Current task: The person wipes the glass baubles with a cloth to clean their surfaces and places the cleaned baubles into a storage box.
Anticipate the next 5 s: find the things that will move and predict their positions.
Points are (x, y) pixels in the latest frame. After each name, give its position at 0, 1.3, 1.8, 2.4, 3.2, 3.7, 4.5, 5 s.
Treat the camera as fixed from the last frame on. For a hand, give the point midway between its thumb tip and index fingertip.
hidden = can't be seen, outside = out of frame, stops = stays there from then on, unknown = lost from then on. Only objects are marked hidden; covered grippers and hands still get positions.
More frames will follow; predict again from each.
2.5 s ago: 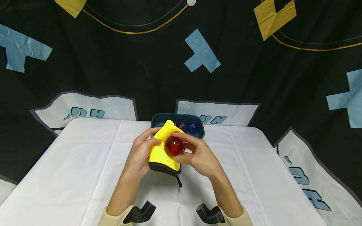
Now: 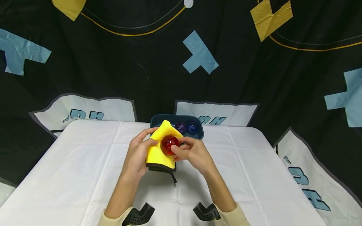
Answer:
red glass bauble: (170, 145) (191, 139) (193, 122) (185, 132) (185, 134) (185, 134) (190, 135) (190, 135)
yellow cloth with black trim: (160, 148) (153, 144) (150, 142) (147, 142) (148, 142) (146, 142) (113, 141) (124, 151)
left hand: (159, 134) (145, 130) (140, 129) (138, 128) (139, 128) (137, 128) (107, 128) (122, 138)
right hand: (174, 144) (193, 137) (194, 121) (185, 130) (185, 132) (187, 130) (197, 128) (199, 131)

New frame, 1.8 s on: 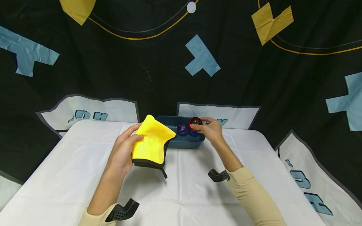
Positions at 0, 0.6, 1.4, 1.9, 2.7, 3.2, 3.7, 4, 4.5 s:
red glass bauble: (195, 124) (186, 134) (187, 135) (187, 136) (192, 136) stops
yellow cloth with black trim: (152, 143) (149, 142) (151, 143) (148, 142) (116, 141) (127, 151) (134, 160) (141, 162) (143, 161)
left hand: (143, 129) (140, 128) (142, 129) (140, 128) (111, 128) (125, 138) (147, 150) (155, 160) (158, 170)
right hand: (196, 122) (186, 132) (187, 134) (189, 131) (199, 129) (200, 133) (202, 135) stops

